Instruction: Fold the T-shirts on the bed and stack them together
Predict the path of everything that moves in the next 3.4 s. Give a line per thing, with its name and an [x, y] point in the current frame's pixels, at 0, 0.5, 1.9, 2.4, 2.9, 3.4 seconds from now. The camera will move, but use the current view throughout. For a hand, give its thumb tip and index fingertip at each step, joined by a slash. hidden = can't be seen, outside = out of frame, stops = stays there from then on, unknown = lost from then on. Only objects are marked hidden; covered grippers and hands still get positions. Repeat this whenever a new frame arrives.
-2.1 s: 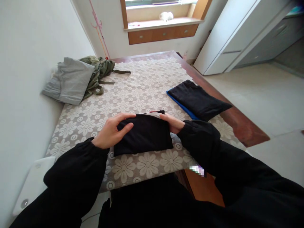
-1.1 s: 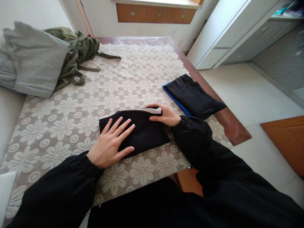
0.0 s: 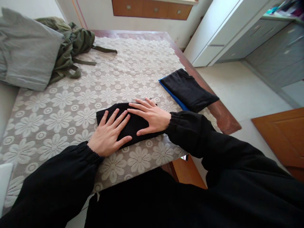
left hand: [131, 137]/[130, 115] [128, 132]/[128, 114] [102, 111]/[96, 114] [103, 110]/[95, 109] [104, 108]/[95, 104] [112, 111]/[114, 110]
right hand: [136, 136]/[126, 113] [136, 135]/[126, 112] [132, 111]/[130, 103] stops

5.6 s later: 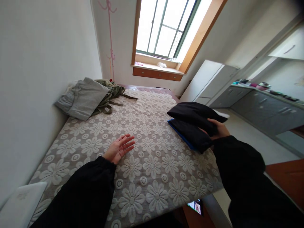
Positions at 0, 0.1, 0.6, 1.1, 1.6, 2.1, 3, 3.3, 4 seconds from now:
black folded T-shirt with white tag: [196, 116] [196, 121] [195, 130] stops
gray T-shirt: [83, 99] [83, 99] [83, 99] [83, 99] [83, 99] [85, 97] [91, 96] [121, 151] [121, 156]
left hand: [128, 138]/[129, 136] [129, 138]/[129, 136] [128, 138]/[130, 137] [127, 137]/[130, 137] [116, 132]/[119, 131] [83, 111]/[81, 112] [108, 111]/[105, 110] [149, 166]/[168, 161] [90, 152]/[101, 145]
right hand: [204, 119]/[205, 125] [202, 124]/[205, 129] [202, 136]/[203, 136] [205, 129]/[208, 122] [172, 130]/[172, 122] [143, 144]/[139, 138] [143, 146]/[138, 137] [146, 154]/[138, 140] [150, 153]/[148, 148]

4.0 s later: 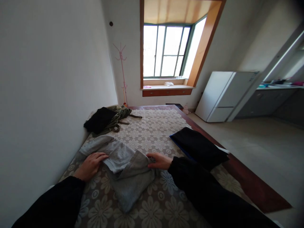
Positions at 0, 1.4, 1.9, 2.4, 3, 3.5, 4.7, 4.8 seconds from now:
gray T-shirt: [123, 170] [136, 208] outside [134, 172] [144, 190] stops
left hand: [99, 164]/[108, 158] [105, 187]/[104, 179] unknown
right hand: [146, 167]/[147, 163] [181, 177]/[185, 177] outside [171, 124]/[174, 121] [184, 178]/[185, 168] [183, 171]/[181, 166] [175, 141]/[174, 138] [176, 143]/[175, 141]

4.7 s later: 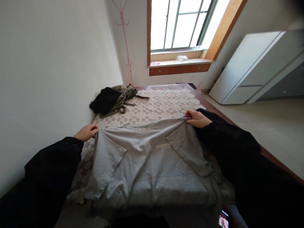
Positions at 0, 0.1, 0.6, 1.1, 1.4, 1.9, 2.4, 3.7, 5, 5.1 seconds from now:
gray T-shirt: [150, 163] [151, 164] [148, 163] [148, 161] [150, 157] [147, 145] [147, 135] [143, 129] stops
left hand: [101, 131]/[99, 132] [101, 132]/[99, 132] [92, 112]/[89, 112] [112, 119]/[110, 119] [110, 121]/[110, 122] [110, 120]/[111, 120] [125, 118]/[125, 119] [138, 126]/[133, 119] stops
right hand: [186, 122]/[185, 119] [187, 124]/[186, 122] [195, 110]/[195, 107] [184, 119]/[180, 118] [180, 121]/[177, 120] [177, 119]/[175, 118] [163, 118]/[165, 117] [148, 128]/[150, 118] stops

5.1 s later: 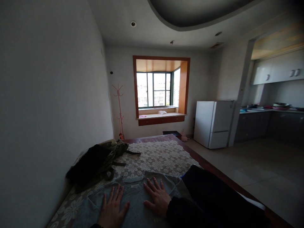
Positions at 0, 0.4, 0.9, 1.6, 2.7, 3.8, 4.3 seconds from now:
left hand: [128, 202]/[122, 189] [127, 203]/[122, 189] [127, 202]/[123, 189] [128, 203]/[123, 189] [131, 207]/[121, 189] [121, 200]/[114, 187] [98, 227]/[99, 209]
right hand: [142, 203]/[143, 185] [142, 204]/[144, 185] [142, 203]/[144, 185] [142, 204]/[143, 185] [142, 207]/[145, 184] [146, 196]/[151, 179] [174, 202]/[168, 190]

